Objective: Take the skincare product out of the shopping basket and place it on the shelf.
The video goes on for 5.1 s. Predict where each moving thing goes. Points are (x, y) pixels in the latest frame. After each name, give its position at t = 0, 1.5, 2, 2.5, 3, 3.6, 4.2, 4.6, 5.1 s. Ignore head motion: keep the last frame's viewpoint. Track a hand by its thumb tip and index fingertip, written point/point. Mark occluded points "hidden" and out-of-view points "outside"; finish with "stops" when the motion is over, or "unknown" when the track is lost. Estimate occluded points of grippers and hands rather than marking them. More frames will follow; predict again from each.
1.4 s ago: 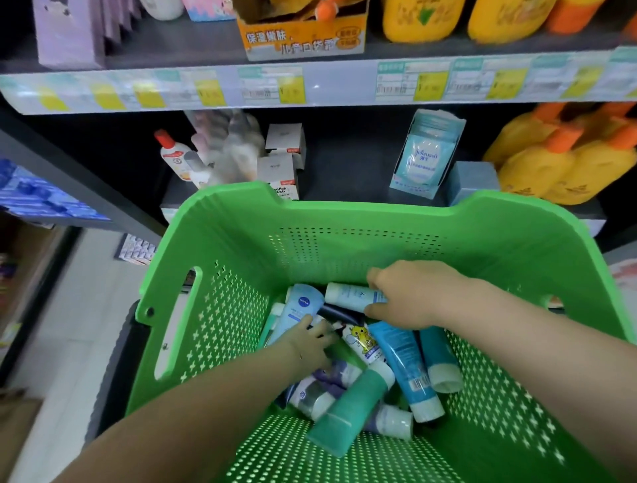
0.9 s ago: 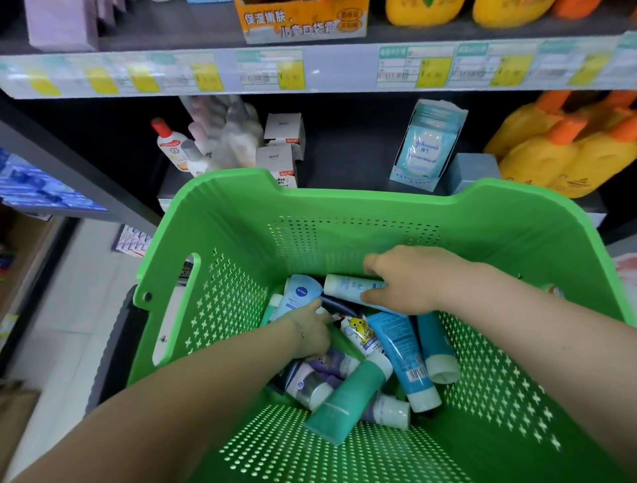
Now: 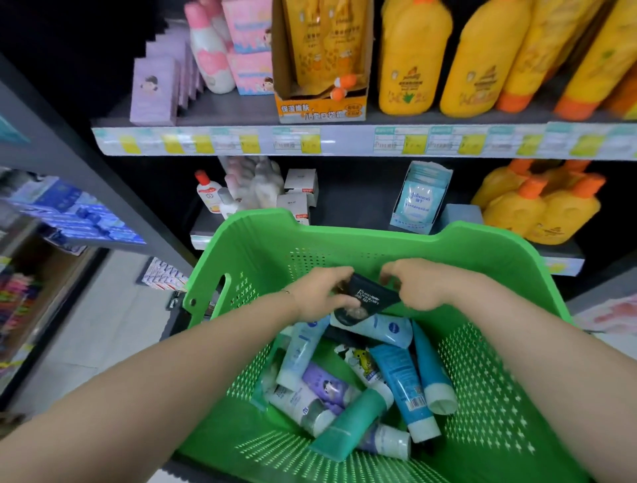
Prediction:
dark navy Pure Fountain tube: (363, 298) outside hidden hidden hidden outside outside outside outside
left hand: (359, 301)/(355, 292) outside outside unknown
right hand: (407, 287)/(380, 282) outside outside unknown

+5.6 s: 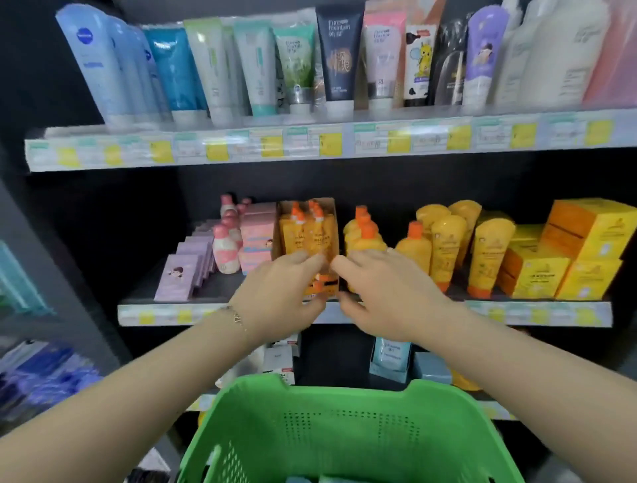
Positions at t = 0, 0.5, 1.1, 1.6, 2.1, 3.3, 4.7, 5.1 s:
light blue Nivea tube: hidden outside outside outside outside (326, 417) (266, 191) (165, 155)
left hand: (330, 289)/(328, 268) (336, 407)/(331, 386) outside/(323, 467) outside/(284, 472) outside (323, 405)/(316, 378) (269, 213)/(264, 186) (174, 177)/(176, 150)
right hand: (339, 294)/(340, 278) (338, 395)/(339, 377) (341, 457)/(345, 441) (339, 470)/(349, 451) (341, 471)/(352, 454) (328, 430)/(323, 397) (272, 212)/(274, 184) (180, 177)/(193, 157)

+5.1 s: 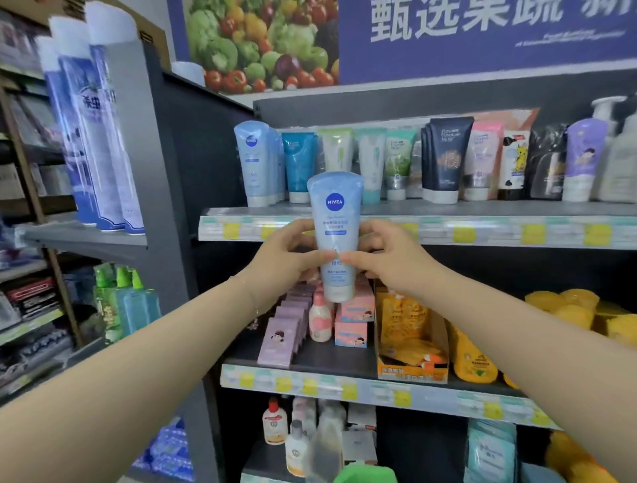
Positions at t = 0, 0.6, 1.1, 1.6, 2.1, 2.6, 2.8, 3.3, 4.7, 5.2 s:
light blue Nivea tube: (336, 235) (252, 179) (238, 136) (246, 162) stops
left hand: (334, 252)/(333, 229) (251, 193)/(244, 176) (235, 150)/(231, 130) (241, 169)/(239, 153) (230, 170)/(224, 161) (271, 216)/(273, 205) (305, 259)/(307, 246) (385, 361)/(384, 346) outside outside
right hand: (338, 252)/(345, 235) (256, 194)/(272, 185) (241, 152)/(252, 143) (246, 173)/(257, 165) (246, 169)/(260, 177) (275, 212)/(281, 206) (312, 247)/(318, 240) (401, 356)/(402, 344) outside outside

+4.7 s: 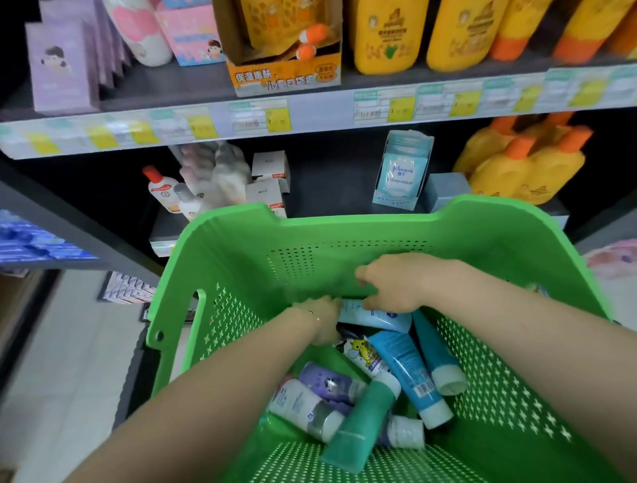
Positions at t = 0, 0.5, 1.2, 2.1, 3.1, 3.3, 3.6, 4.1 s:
light blue Nivea tube: (374, 317) (377, 321) (355, 322) (350, 265) outside outside hidden hidden
left hand: (342, 333)/(340, 306) (337, 332)/(337, 306) (313, 320)/(320, 296) (304, 301)/(321, 270) (169, 32)/outside outside outside unknown
right hand: (363, 301)/(364, 283) (350, 298)/(355, 280) (365, 301)/(355, 285) (365, 249)/(380, 244) outside outside unknown

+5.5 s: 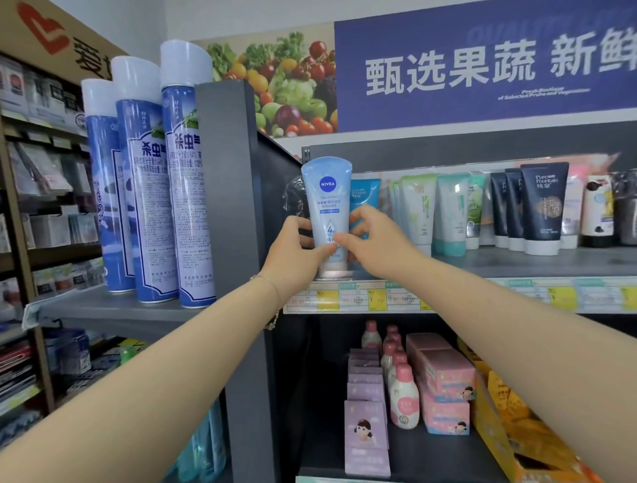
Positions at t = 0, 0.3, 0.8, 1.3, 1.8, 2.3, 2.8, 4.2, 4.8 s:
left hand: (335, 238)/(318, 224) (335, 243)/(308, 224) (374, 277)/(374, 261) (525, 338)/(519, 324) (632, 442)/(634, 434) outside outside outside outside
right hand: (333, 228)/(341, 220) (338, 232)/(349, 219) (397, 273)/(395, 262) (547, 330)/(532, 318) outside outside outside outside outside

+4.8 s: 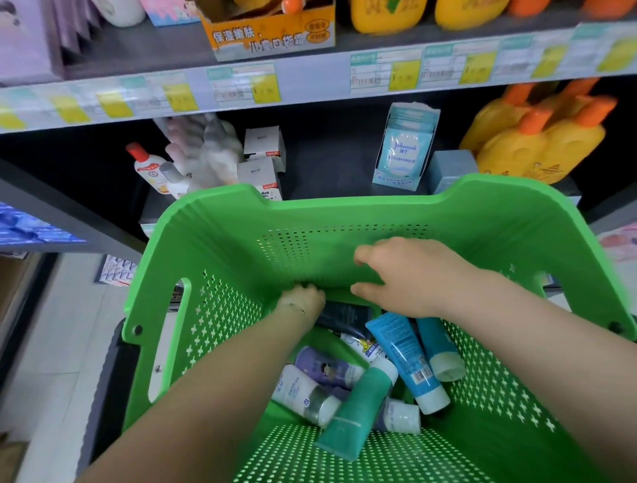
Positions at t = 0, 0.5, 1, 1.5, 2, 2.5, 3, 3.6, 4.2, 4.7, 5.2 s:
dark navy Pure Fountain tube: (340, 317) (327, 298) (332, 284) (369, 236) outside hidden hidden hidden hidden hidden hidden
left hand: (298, 311)/(311, 291) (294, 306)/(301, 288) (315, 292)/(323, 256) (349, 248)/(357, 196) (376, 37)/outside outside unknown
right hand: (347, 281)/(357, 259) (381, 301)/(353, 264) (361, 261)/(343, 247) (359, 191)/(401, 188) (355, 35)/outside outside unknown

